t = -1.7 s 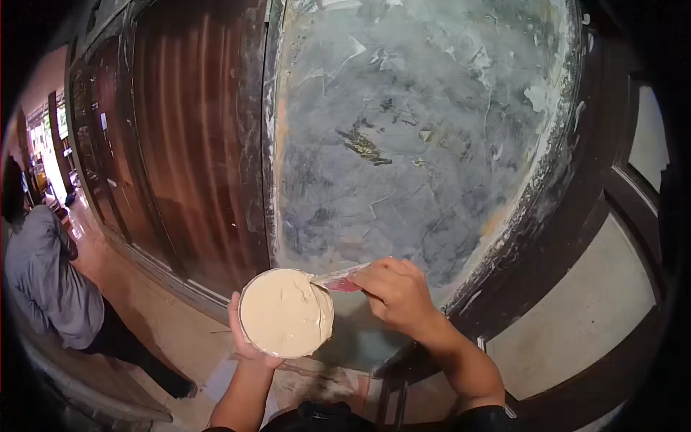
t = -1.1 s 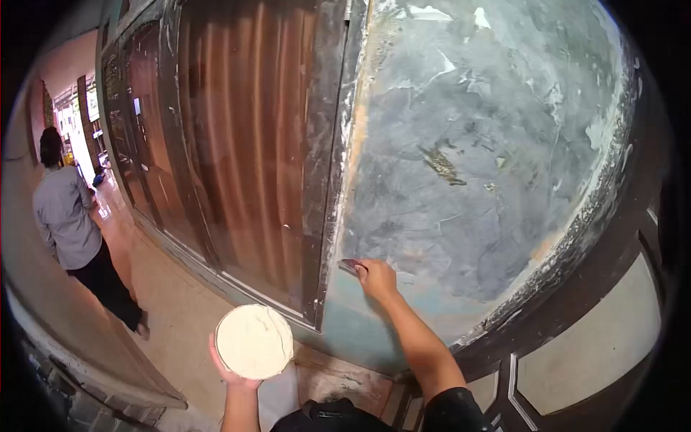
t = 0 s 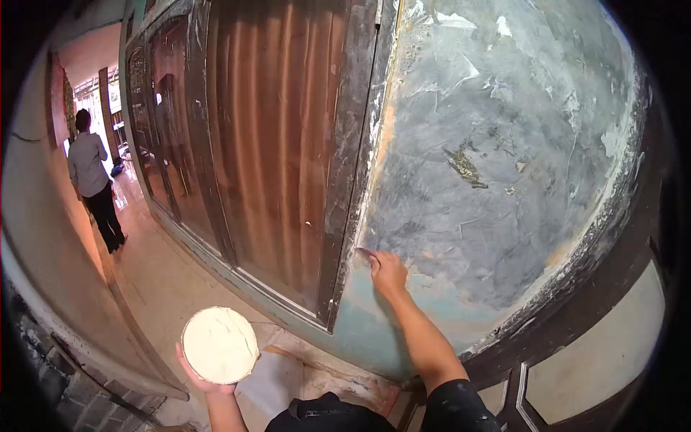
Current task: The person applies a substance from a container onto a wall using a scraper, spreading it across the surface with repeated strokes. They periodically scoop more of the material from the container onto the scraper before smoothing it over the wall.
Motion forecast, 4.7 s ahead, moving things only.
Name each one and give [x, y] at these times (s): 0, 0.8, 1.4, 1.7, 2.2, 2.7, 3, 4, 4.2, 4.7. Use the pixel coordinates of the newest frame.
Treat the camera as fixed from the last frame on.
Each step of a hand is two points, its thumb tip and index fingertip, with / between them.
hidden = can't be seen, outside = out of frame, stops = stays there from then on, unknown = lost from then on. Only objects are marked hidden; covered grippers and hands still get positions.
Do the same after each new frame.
round container of cream putty: [220, 345] [281, 307] [284, 298] [285, 296] [288, 294] [263, 301] [260, 299] [258, 303] [255, 308] [249, 313]
red plastic scraper: [366, 256] [355, 273] [351, 283] [348, 278] [352, 260] [365, 266] [366, 258] [371, 242] [359, 266] [356, 275]
left hand: [176, 347]/[196, 321] [230, 295]/[270, 277] [236, 278]/[280, 263] [237, 275]/[280, 261] [241, 277]/[283, 262] [220, 292]/[254, 274] [218, 289]/[253, 272] [216, 293]/[248, 276] [213, 298]/[246, 281] [206, 306]/[236, 286]
right hand: [373, 258]/[373, 256] [387, 283]/[372, 271] [363, 309]/[352, 296] [357, 304]/[349, 289] [368, 282]/[360, 266] [372, 268]/[374, 269] [372, 262]/[375, 263] [381, 248]/[381, 247] [368, 265]/[369, 265] [359, 275]/[363, 276]

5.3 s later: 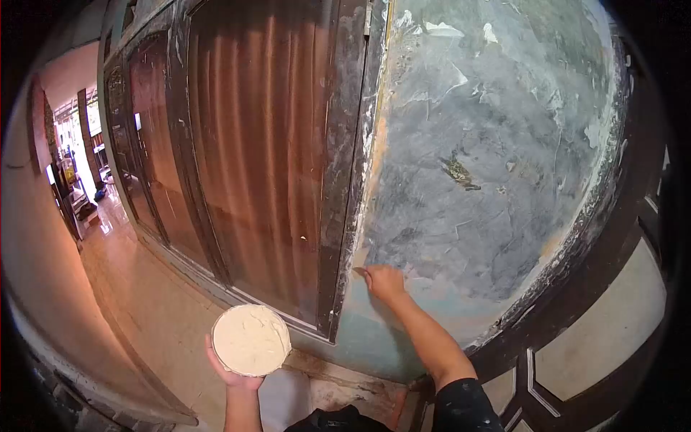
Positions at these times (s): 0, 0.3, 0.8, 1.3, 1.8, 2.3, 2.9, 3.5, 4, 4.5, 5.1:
round container of cream putty: [250, 340] [252, 341] [260, 334] [261, 334] [277, 324] [307, 313] [317, 321] [315, 324] [280, 330] [288, 320] [292, 317]
red plastic scraper: [362, 272] [364, 263] [372, 261] [373, 263] [399, 224] [371, 295] [372, 296] [378, 259] [375, 239] [363, 251] [375, 226]
left hand: [205, 335]/[235, 313] [207, 337]/[235, 315] [216, 331]/[243, 308] [215, 331]/[245, 309] [230, 318]/[265, 296] [258, 300]/[302, 282] [269, 310]/[310, 292] [265, 314]/[304, 294] [235, 324]/[267, 302] [242, 315]/[276, 294] [247, 311]/[279, 290]
right hand: [365, 273]/[368, 275] [371, 264]/[373, 263] [377, 262]/[380, 261] [383, 261]/[387, 262] [413, 230]/[410, 221] [389, 325]/[371, 314] [393, 315]/[375, 305] [392, 265]/[389, 261] [378, 239]/[381, 238] [373, 247]/[372, 244] [384, 225]/[383, 224]

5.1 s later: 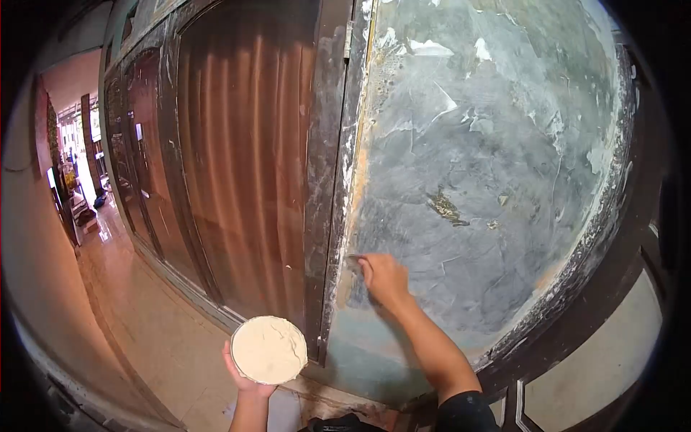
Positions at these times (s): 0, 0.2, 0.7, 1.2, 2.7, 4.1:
round container of cream putty: [269, 350] [270, 352] [278, 363] [273, 370] [282, 369] [308, 339]
red plastic scraper: [356, 261] [344, 292] [342, 305] [344, 306] [349, 306] [375, 315]
left hand: [224, 342]/[256, 324] [226, 344]/[258, 325] [231, 358]/[263, 338] [228, 366]/[258, 346] [235, 363]/[268, 343] [259, 328]/[300, 309]
right hand: [365, 261]/[364, 259] [352, 289]/[353, 287] [342, 308]/[347, 305] [346, 306]/[350, 304] [352, 308]/[357, 309] [394, 336]/[385, 327]

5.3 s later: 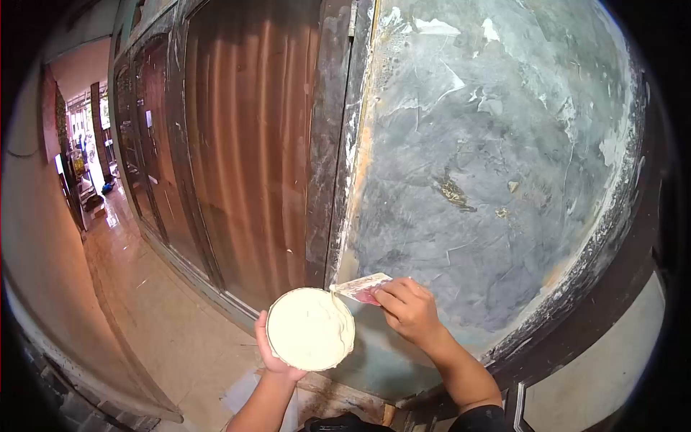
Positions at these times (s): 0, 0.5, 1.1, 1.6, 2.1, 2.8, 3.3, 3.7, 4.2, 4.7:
round container of cream putty: [310, 328] [289, 324] [276, 318] [276, 316] [275, 315] [273, 314] [270, 317] [268, 319] [262, 322] [257, 321]
red plastic scraper: [363, 288] [363, 254] [364, 240] [353, 256] [348, 267] [358, 253] [354, 254] [345, 277] [343, 281] [365, 233]
left hand: [258, 313]/[304, 296] [241, 309]/[282, 292] [227, 303]/[269, 287] [231, 300]/[271, 284] unknown
right hand: [384, 302]/[376, 294] [369, 249]/[374, 242] [371, 237]/[376, 237] [362, 251]/[366, 249] [355, 262]/[358, 260] [363, 255]/[362, 254] [356, 257]/[361, 257] [349, 276]/[352, 274] [350, 282]/[351, 279] [370, 238]/[375, 230]

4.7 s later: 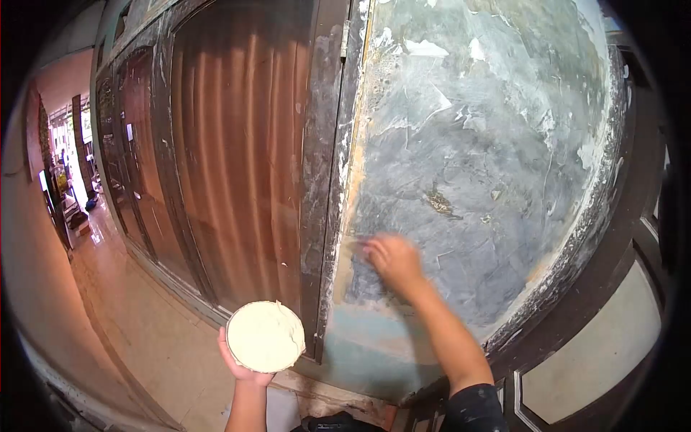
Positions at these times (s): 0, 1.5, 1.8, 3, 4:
round container of cream putty: [265, 336] [249, 340] [248, 343] [248, 352] [255, 345]
red plastic scraper: [361, 245] [352, 245] [337, 270] [364, 253] [394, 221]
left hand: [219, 329]/[253, 308] [206, 334]/[237, 314] [206, 337]/[236, 319] [205, 344]/[233, 324] [215, 336]/[245, 316]
right hand: [366, 250]/[370, 242] [354, 245]/[364, 243] [347, 266]/[351, 263] [373, 255]/[376, 249] [400, 215]/[406, 213]

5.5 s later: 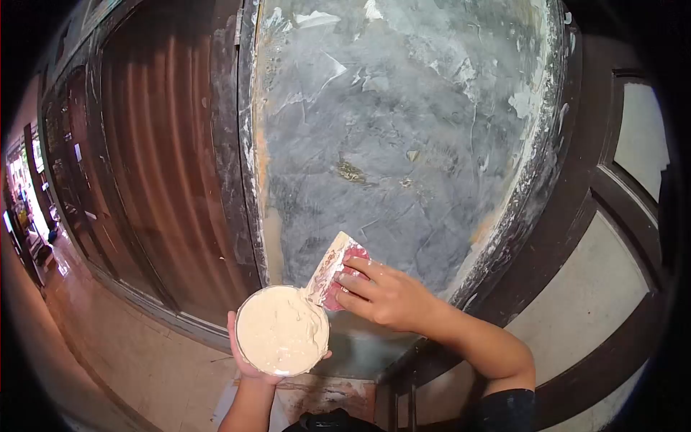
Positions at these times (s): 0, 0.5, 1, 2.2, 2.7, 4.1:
round container of cream putty: [282, 330] [302, 329] [277, 320] [220, 296] [213, 295] [210, 307]
red plastic scraper: [335, 272] [337, 268] [284, 219] [268, 195] [280, 126] [267, 245]
left hand: [229, 311]/[290, 293] [246, 308]/[303, 289] [232, 297]/[282, 286] [182, 283]/[213, 262] [175, 285]/[212, 266] [170, 297]/[209, 278]
right hand: [357, 305]/[347, 293] [359, 298]/[344, 284] [318, 229]/[297, 216] [263, 197]/[275, 189] [276, 119]/[293, 109] [263, 246]/[275, 238]

